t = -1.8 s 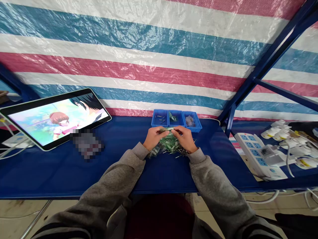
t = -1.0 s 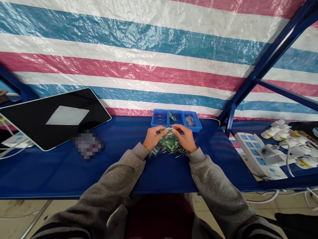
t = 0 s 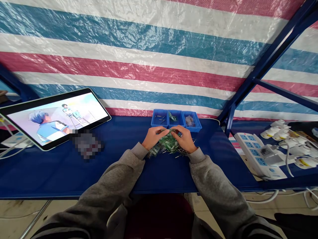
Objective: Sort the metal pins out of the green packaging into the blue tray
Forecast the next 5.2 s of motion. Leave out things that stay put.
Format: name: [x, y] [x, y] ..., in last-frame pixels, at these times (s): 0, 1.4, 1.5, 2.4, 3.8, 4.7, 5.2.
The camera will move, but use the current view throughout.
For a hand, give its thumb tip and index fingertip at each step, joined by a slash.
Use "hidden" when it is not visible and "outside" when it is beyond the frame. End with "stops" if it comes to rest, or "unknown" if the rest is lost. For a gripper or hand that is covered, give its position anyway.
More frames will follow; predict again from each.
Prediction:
small green plastic packet: [169, 132] [169, 128] [169, 130] [172, 132] [169, 131] [169, 130] [173, 123]
left hand: [169, 130]/[168, 135] [167, 129]/[166, 120] [167, 128]/[168, 128] [171, 133]/[171, 130] [167, 129]/[167, 126] [167, 128]/[163, 122] [162, 124]/[161, 130]
right hand: [171, 132]/[169, 131] [173, 130]/[170, 124] [173, 130]/[170, 129] [175, 129]/[173, 130] [172, 130]/[171, 128] [173, 131]/[169, 126] [176, 127]/[176, 126]

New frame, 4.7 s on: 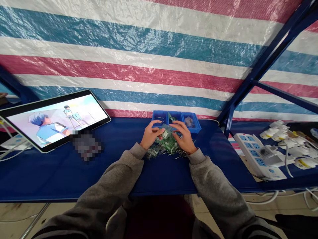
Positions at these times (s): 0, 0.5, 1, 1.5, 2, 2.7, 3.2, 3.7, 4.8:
small green plastic packet: [168, 131] [172, 124] [173, 118] stops
left hand: [166, 130]/[163, 123] [161, 125]/[161, 131] [151, 155]/[153, 144] [161, 158]/[161, 138] [167, 156]/[166, 134] unknown
right hand: [173, 132]/[168, 127] [175, 128]/[176, 127] [173, 133]/[173, 134] [175, 160]/[175, 137] [175, 154]/[177, 135] [176, 153]/[182, 135] unknown

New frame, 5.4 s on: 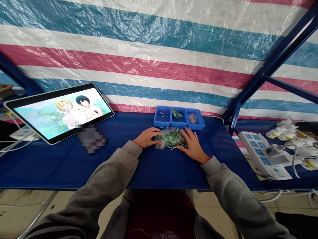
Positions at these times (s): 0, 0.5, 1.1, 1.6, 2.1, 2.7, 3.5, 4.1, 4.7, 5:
small clear plastic bag: hidden [161, 134] [164, 129] [166, 125] [168, 127] [170, 125] [171, 127] stops
left hand: [163, 143]/[165, 135] [165, 137]/[164, 136] [165, 129]/[164, 131] [166, 120]/[165, 121] [169, 124]/[168, 121] [170, 125]/[167, 123] [170, 127]/[170, 123] [170, 128]/[168, 123] [170, 127]/[168, 126] [169, 126]/[168, 125]
right hand: [177, 146]/[181, 129] [178, 144]/[181, 129] [180, 137]/[182, 127] [172, 124]/[173, 127] [170, 128]/[171, 132] [172, 127]/[171, 122] [175, 126]/[171, 123] [175, 126]/[172, 123] [173, 127]/[173, 123] [174, 127]/[172, 126]

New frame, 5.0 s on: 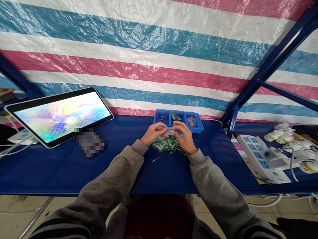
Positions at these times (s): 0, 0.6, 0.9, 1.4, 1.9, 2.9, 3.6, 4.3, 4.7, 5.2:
small clear plastic bag: [169, 131] [168, 131] [170, 130] [169, 131] [190, 121] stops
thin metal pin: [157, 159] [157, 159] [157, 159] [157, 159] [157, 159] [171, 131] [171, 130] [172, 130] [171, 130] [173, 128]
left hand: [168, 129]/[167, 129] [167, 127]/[168, 128] [169, 130]/[167, 132] [165, 125]/[164, 133] [160, 154]/[153, 152] [170, 129]/[170, 130] [169, 129]/[170, 129] [170, 129]/[170, 129] [169, 128]/[169, 132] [170, 129]/[171, 129]
right hand: [173, 131]/[171, 130] [172, 133]/[169, 131] [175, 129]/[171, 125] [172, 132]/[174, 134] [188, 122]/[189, 120] [173, 131]/[173, 132] [175, 129]/[175, 132] [175, 128]/[175, 134] [174, 129]/[173, 133] [178, 127]/[174, 129]

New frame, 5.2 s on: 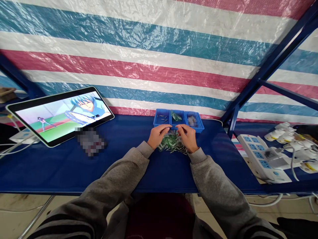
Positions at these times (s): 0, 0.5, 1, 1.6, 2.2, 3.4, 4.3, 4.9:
thin metal pin: [173, 126] [171, 129] [171, 130] [171, 129] [174, 126] [173, 127] [163, 120] [162, 118]
left hand: [170, 128]/[171, 128] [171, 129]/[170, 127] [169, 128]/[168, 130] [169, 128]/[168, 131] [170, 129]/[172, 128] [170, 129]/[170, 129] [167, 121]/[166, 120] [167, 132]/[167, 132]
right hand: [178, 126]/[174, 128] [172, 131]/[172, 131] [175, 129]/[176, 136] [172, 130]/[172, 132] [176, 127]/[174, 127] [178, 126]/[175, 125] [176, 128]/[176, 132] [175, 128]/[175, 132]

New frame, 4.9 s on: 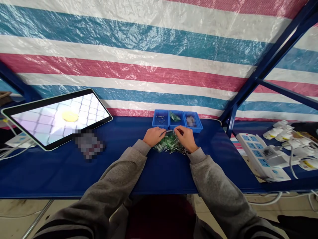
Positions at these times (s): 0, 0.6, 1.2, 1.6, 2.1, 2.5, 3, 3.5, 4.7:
left hand: [166, 133]/[166, 133] [169, 130]/[169, 126] [169, 130]/[168, 124] [170, 132]/[169, 128] [167, 128]/[168, 132] [170, 131]/[167, 122] [170, 131]/[169, 133] [168, 129]/[167, 127] [168, 129]/[169, 126]
right hand: [174, 129]/[174, 133] [173, 129]/[173, 132] [173, 131]/[171, 129] [174, 130]/[172, 128] [173, 129]/[172, 131] [176, 129]/[171, 126] [174, 129]/[173, 130] [171, 133]/[168, 128] [173, 130]/[172, 130]

